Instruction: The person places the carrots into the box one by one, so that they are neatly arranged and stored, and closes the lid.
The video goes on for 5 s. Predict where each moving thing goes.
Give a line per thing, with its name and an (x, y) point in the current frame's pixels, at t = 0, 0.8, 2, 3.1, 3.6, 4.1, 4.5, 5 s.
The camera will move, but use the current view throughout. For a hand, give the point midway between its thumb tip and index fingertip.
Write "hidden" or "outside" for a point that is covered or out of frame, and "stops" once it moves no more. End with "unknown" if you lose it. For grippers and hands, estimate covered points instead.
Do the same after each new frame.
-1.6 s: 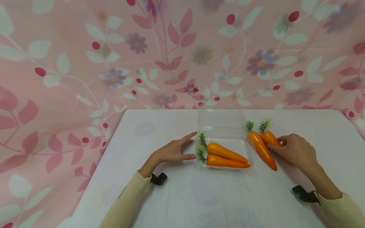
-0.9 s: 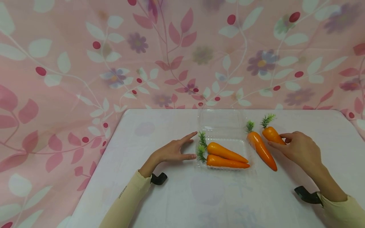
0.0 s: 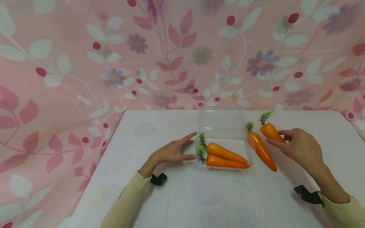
orange toy carrot: (275, 136) (267, 133) (248, 131) (232, 132) (227, 134) (225, 138) (224, 139) (223, 140)
right hand: (273, 140) (265, 136) (246, 133) (229, 136) (225, 138) (222, 141) (221, 143) (220, 144)

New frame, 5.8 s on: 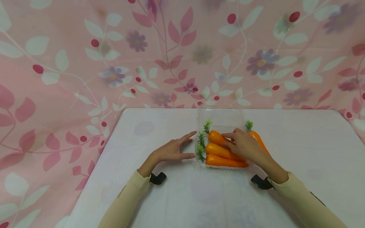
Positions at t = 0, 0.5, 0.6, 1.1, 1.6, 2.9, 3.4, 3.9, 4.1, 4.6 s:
right hand: (223, 141) (222, 143) (223, 143) (230, 141) (238, 138) (253, 138) (256, 139) (257, 142) stops

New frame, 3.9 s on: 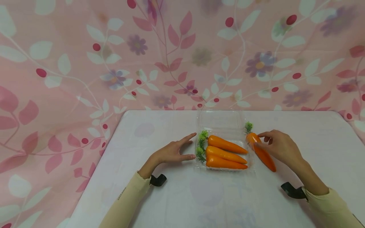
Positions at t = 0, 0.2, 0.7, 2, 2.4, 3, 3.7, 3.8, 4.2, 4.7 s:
orange toy carrot: (261, 151) (261, 151) (263, 150) (270, 147) (269, 142) (265, 138) (255, 133) (253, 133) (246, 134) (236, 136)
right hand: (256, 143) (256, 144) (257, 146) (264, 143) (265, 139) (261, 134) (250, 132) (249, 133) (242, 133) (233, 136)

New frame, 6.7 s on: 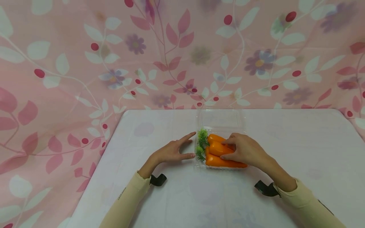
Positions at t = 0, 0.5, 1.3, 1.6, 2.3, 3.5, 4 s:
right hand: (221, 153) (223, 152) (242, 126) (248, 119) (247, 115) (245, 114) (246, 106)

